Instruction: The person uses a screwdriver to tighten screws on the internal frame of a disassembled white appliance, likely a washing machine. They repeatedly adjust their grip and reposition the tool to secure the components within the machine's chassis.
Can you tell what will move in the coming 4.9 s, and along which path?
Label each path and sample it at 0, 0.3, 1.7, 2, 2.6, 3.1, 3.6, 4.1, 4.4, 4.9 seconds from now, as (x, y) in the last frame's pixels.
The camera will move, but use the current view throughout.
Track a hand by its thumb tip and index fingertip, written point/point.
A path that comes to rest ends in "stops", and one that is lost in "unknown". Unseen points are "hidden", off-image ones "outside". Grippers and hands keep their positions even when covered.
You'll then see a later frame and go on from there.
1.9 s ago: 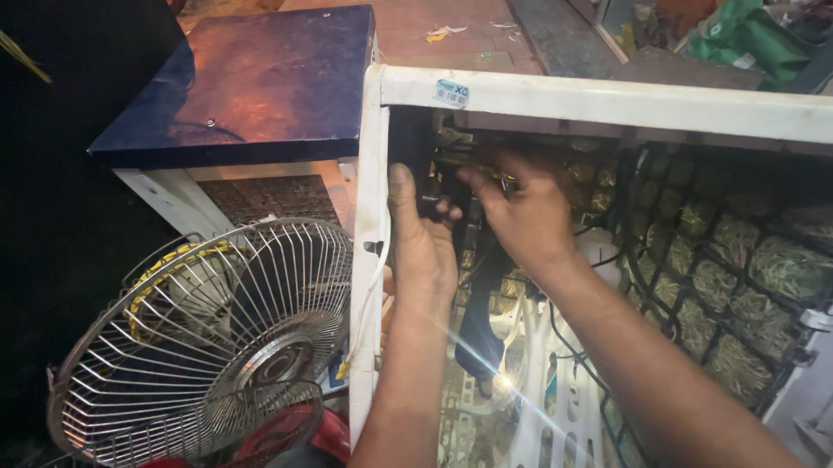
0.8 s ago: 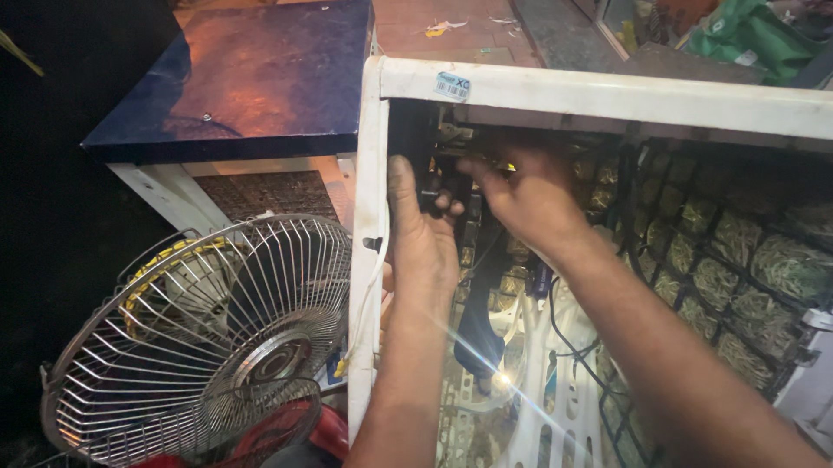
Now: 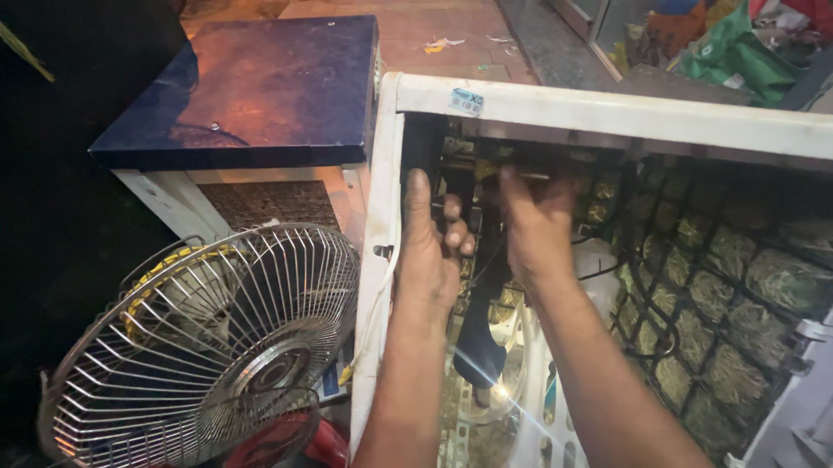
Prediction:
yellow-handled screwdriver: (508, 173) (509, 171) (503, 168) (491, 162) (486, 171) (476, 172) (478, 171) (476, 163) (481, 172) (470, 165)
left hand: (412, 177)/(439, 177) (414, 174)/(444, 174) (404, 167)/(425, 166) (403, 173)/(421, 170) (403, 179)/(418, 174) (406, 179)/(419, 178) (409, 183)/(434, 191) (394, 189)/(405, 185) (399, 178)/(410, 179) (393, 183)/(406, 181)
right hand: (509, 167)/(531, 145) (521, 166)/(529, 157) (479, 173)/(491, 162) (461, 168)/(471, 149) (455, 169)/(467, 150) (456, 176)/(466, 139) (464, 177)/(465, 158) (460, 169)/(463, 151) (448, 181)/(461, 156) (452, 168)/(451, 154)

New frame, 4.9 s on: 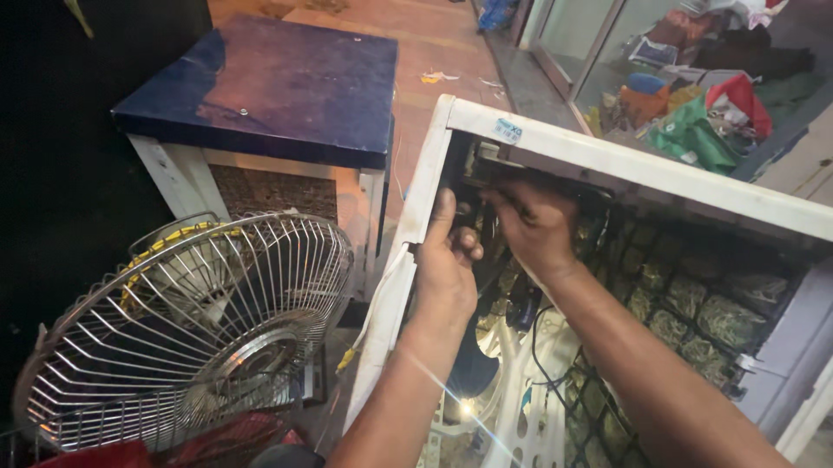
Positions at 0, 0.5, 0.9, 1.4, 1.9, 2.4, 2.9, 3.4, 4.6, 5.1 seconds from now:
yellow-handled screwdriver: (508, 195) (506, 202) (503, 202) (507, 206) (513, 209) (510, 208) (511, 199) (512, 207) (519, 197) (526, 202)
left hand: (443, 199)/(450, 199) (440, 192)/(437, 177) (441, 197)/(436, 176) (432, 201)/(441, 180) (457, 202)/(459, 188) (445, 200)/(448, 187) (442, 201)/(442, 187) (444, 203)/(443, 188) (446, 217)/(475, 168) (458, 227)/(472, 179)
right hand: (492, 194)/(493, 183) (487, 201)/(488, 190) (479, 204)/(482, 186) (482, 206)/(479, 193) (495, 208)/(491, 189) (494, 210)/(475, 189) (497, 196)/(493, 181) (488, 208)/(491, 189) (500, 203)/(522, 182) (512, 202)/(536, 183)

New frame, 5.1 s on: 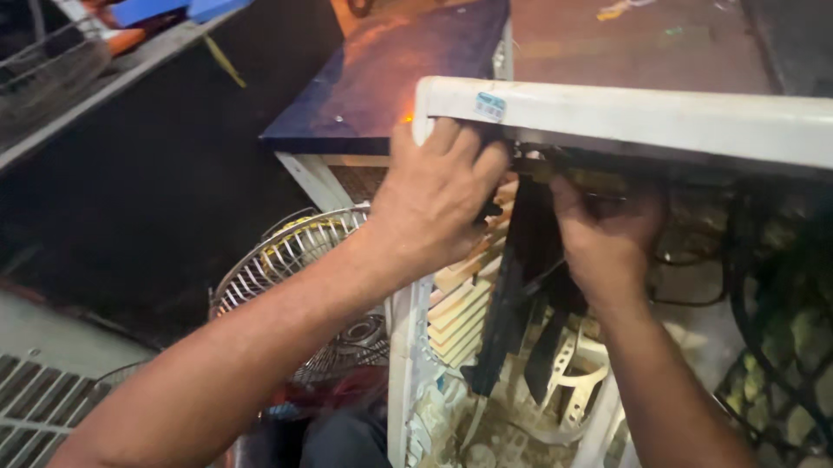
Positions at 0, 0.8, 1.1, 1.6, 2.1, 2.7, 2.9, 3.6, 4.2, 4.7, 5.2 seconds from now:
yellow-handled screwdriver: (583, 179) (573, 180) (572, 173) (577, 169) (586, 168) (569, 173) (569, 171) (563, 172) stops
left hand: (482, 218)/(490, 161) (482, 212)/(491, 163) (483, 215)/(504, 153) (475, 209)/(499, 147) (492, 218)/(500, 142) (482, 209)/(503, 144) (484, 206)/(507, 143) (471, 213)/(495, 133) (478, 215)/(494, 135) (478, 207)/(494, 137) (472, 202)/(499, 138)
right hand: (560, 182)/(602, 151) (551, 181)/(582, 152) (543, 179)/(577, 155) (565, 178)/(586, 152) (584, 174)/(601, 159) (584, 179)/(618, 158) (581, 176)/(617, 154) (569, 179)/(604, 156) (567, 174)/(594, 151) (568, 177)/(615, 153) (566, 175)/(620, 149)

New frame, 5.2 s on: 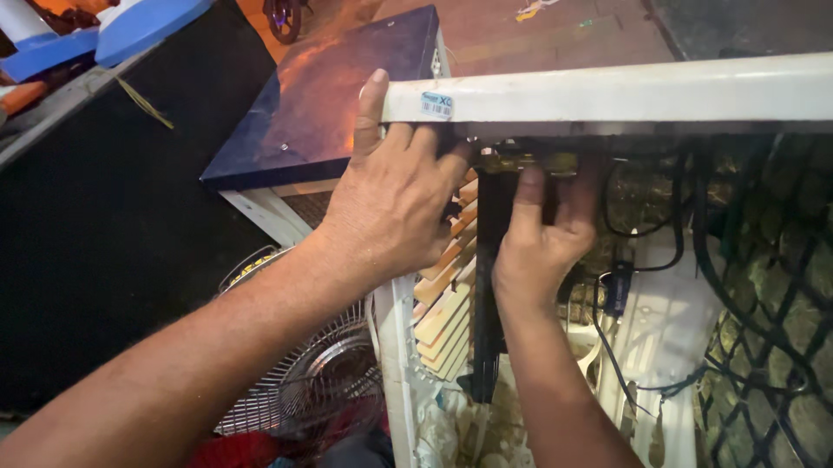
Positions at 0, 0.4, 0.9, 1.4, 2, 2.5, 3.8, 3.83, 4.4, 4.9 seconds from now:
yellow-handled screwdriver: (525, 162) (522, 162) (525, 167) (522, 153) (529, 166) (527, 167) (545, 162) stops
left hand: (442, 214)/(457, 143) (433, 200)/(451, 137) (438, 212)/(462, 140) (428, 179)/(432, 145) (443, 195)/(440, 183) (428, 193)/(429, 177) (460, 193)/(462, 139) (461, 193)/(464, 136) (471, 206)/(467, 150) (453, 182)/(467, 154)
right hand: (532, 169)/(580, 134) (539, 170)/(588, 135) (534, 177)/(568, 142) (525, 160)/(568, 128) (532, 173)/(579, 138) (530, 179)/(579, 146) (548, 174)/(604, 145) (548, 174)/(602, 146) (552, 178)/(605, 147) (552, 179)/(598, 148)

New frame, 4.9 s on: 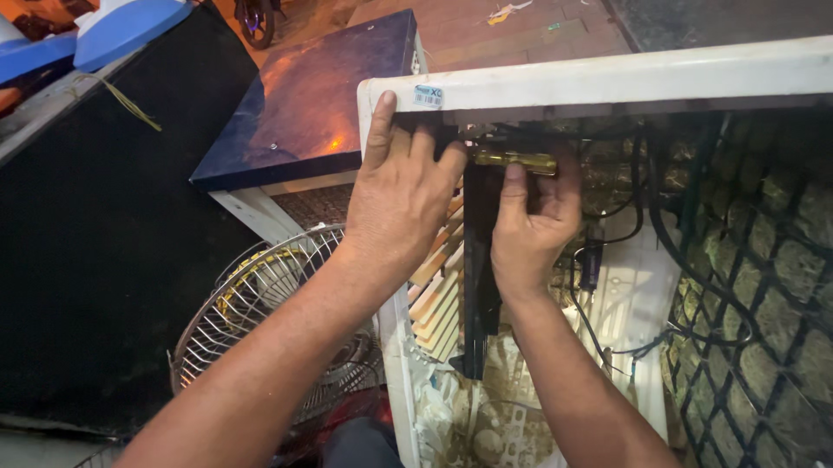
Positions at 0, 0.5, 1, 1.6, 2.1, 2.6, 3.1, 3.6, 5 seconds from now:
left hand: (428, 177)/(439, 151) (423, 172)/(434, 138) (422, 177)/(433, 135) (416, 178)/(426, 135) (421, 179)/(430, 115) (419, 184)/(429, 125) (418, 180)/(428, 117) (422, 193)/(433, 125) (421, 190)/(433, 123)
right hand: (514, 169)/(551, 140) (512, 165)/(552, 136) (507, 159)/(547, 128) (506, 159)/(550, 127) (509, 165)/(548, 129) (514, 158)/(548, 124) stops

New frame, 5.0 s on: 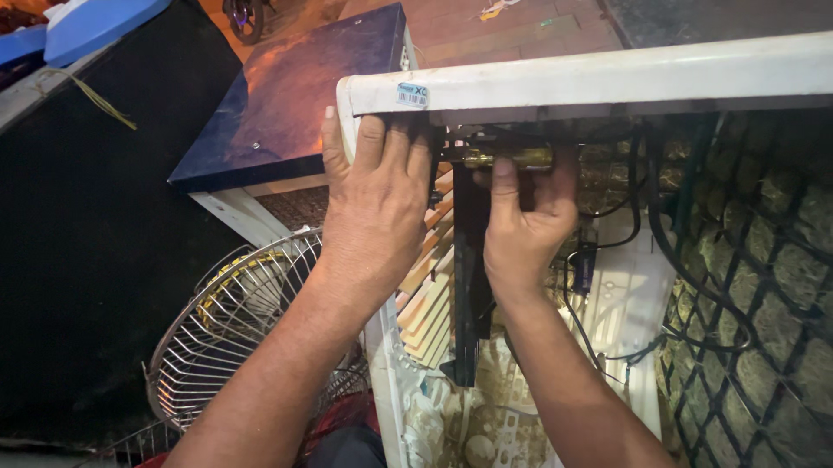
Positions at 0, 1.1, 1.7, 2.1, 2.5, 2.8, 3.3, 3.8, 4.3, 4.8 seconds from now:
yellow-handled screwdriver: (502, 157) (503, 156) (505, 160) (508, 160) (501, 159) (501, 154) (498, 154) (505, 159) (505, 158) (470, 187)
left hand: (406, 195)/(417, 125) (406, 190)/(415, 125) (406, 188)/(415, 129) (406, 187)/(415, 130) (404, 190)/(412, 131) (404, 189)/(411, 132) (406, 183)/(413, 129) (409, 192)/(421, 143) (415, 194)/(418, 151) (411, 199)/(413, 128)
right hand: (503, 159)/(541, 124) (502, 157)/(541, 128) (506, 165)/(538, 133) (504, 160)/(531, 133) (501, 163)/(533, 132) (501, 153)/(531, 125) (503, 156)/(542, 121) (493, 162)/(553, 127) (493, 163)/(541, 131) (456, 181)/(462, 162)

